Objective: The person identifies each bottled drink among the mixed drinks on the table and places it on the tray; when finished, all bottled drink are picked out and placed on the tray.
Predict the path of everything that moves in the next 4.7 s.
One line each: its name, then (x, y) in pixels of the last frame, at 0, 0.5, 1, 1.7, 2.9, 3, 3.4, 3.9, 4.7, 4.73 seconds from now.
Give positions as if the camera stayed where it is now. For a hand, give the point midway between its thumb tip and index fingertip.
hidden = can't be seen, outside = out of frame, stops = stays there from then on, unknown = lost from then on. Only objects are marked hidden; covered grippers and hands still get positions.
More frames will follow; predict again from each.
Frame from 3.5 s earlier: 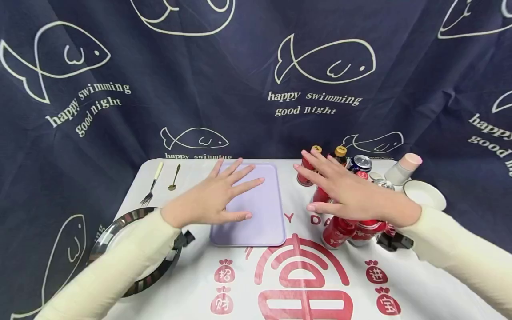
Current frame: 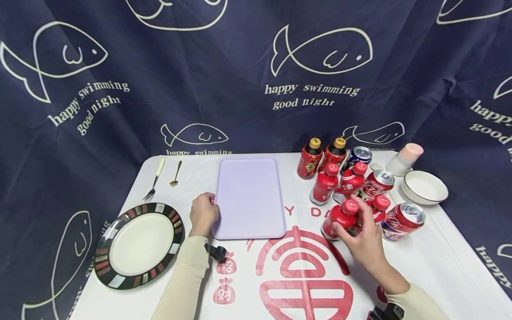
small red bottle with red cap: (338, 220) (337, 220) (312, 201) (244, 158) (233, 155) stops
small red bottle with red cap: (377, 210) (377, 210) (377, 210) (377, 210) (377, 210) (377, 210) (377, 210) (377, 210) (366, 213) (366, 213)
right hand: (349, 212) (348, 212) (318, 193) (247, 146) (245, 146) (251, 147) (296, 170) (384, 188) (384, 203) (384, 203)

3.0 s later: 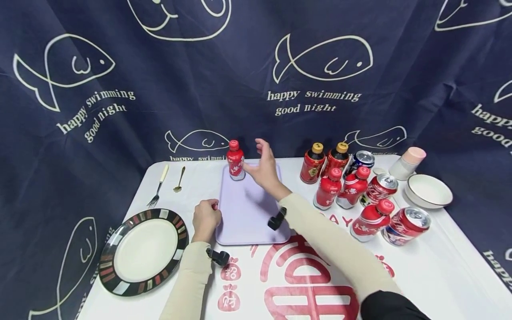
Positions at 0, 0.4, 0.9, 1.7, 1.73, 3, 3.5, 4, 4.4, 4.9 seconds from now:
small red bottle with red cap: (371, 221) (371, 221) (371, 221) (370, 216) (370, 216) (361, 211) (293, 181) (267, 159) (262, 157) (262, 157)
right hand: (254, 152) (299, 175) (387, 191) (388, 207) (387, 207) (372, 204) (298, 174) (271, 150) (265, 148) (267, 147)

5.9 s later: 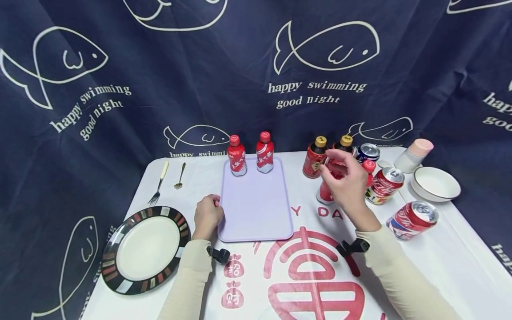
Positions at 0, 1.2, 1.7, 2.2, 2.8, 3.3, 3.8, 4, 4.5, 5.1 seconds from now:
small red bottle with red cap: (326, 191) (332, 182) (328, 182) (287, 165) (242, 166) (237, 171) stops
right hand: (331, 159) (341, 173) (335, 173) (291, 156) (244, 157) (239, 161) (238, 163) (248, 163) (315, 164) (372, 160)

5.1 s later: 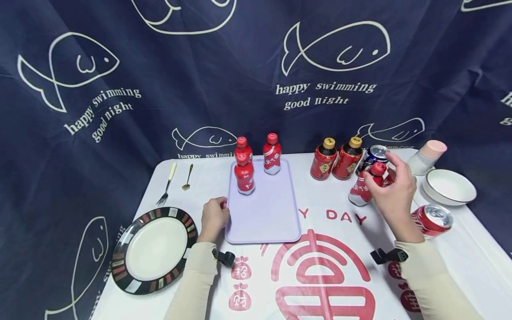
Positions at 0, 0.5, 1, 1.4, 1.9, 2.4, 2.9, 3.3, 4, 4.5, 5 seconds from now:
small red bottle with red cap: (366, 185) (367, 184) (366, 183) (347, 176) (302, 167) (279, 169) (276, 169) stops
right hand: (383, 162) (382, 175) (376, 172) (355, 166) (307, 158) (282, 160) (278, 160) (278, 160) (283, 159) (331, 141) (337, 141)

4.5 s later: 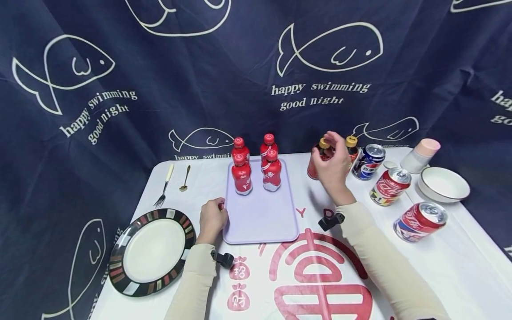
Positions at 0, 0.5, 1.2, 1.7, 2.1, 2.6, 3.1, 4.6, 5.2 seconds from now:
dark tea bottle with red label and yellow cap: (318, 159) (318, 159) (318, 157) (318, 158) (318, 158) (315, 167) (293, 177) (242, 196) (243, 197)
right hand: (327, 141) (333, 141) (325, 144) (326, 145) (324, 146) (319, 156) (297, 166) (241, 187) (255, 187)

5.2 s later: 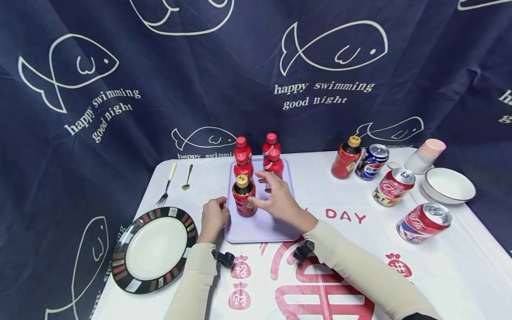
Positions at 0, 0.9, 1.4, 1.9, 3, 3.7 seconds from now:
dark tea bottle with red label and yellow cap: (346, 157) (346, 157) (344, 157) (344, 157) (298, 183) (275, 191)
right hand: (257, 187) (360, 135) (357, 141) (355, 144) (304, 170) (279, 180)

